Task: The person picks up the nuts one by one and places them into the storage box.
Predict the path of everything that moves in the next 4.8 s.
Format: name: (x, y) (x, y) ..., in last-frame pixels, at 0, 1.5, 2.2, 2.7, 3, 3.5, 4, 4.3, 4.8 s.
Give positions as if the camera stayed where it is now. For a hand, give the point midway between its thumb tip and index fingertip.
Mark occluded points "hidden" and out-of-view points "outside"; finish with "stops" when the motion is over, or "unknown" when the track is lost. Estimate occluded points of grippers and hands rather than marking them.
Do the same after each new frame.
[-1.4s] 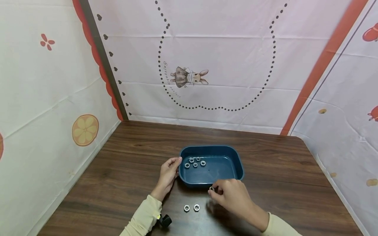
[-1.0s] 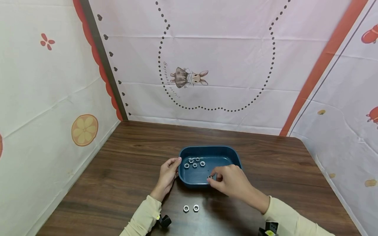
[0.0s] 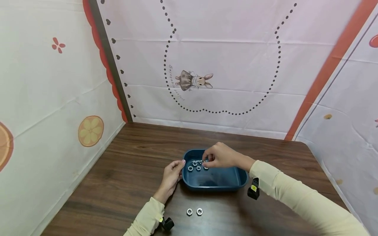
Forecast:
silver hex nut: (205, 161) (195, 173) stops
silver hex nut: (200, 212) (200, 212) (200, 212) (200, 212) (200, 212) (203, 211) (213, 206) (217, 198) (219, 173)
right hand: (200, 165) (192, 176) (199, 175) (202, 207) (197, 215) (200, 216) (209, 211) (213, 203) (215, 178)

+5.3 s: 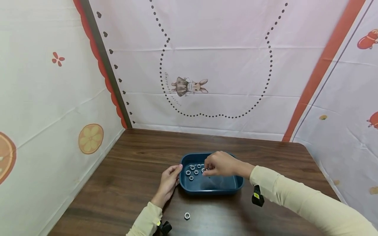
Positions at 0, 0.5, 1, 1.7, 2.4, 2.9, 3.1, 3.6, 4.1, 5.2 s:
silver hex nut: (206, 170) (204, 170) (201, 176) stops
silver hex nut: (187, 216) (187, 216) (187, 216) (187, 216) (187, 216) (187, 216) (187, 215) (188, 215) (196, 212) (208, 174)
right hand: (202, 175) (199, 175) (197, 179) (194, 181) (189, 215) (184, 220) (182, 220) (185, 219) (195, 215) (204, 178)

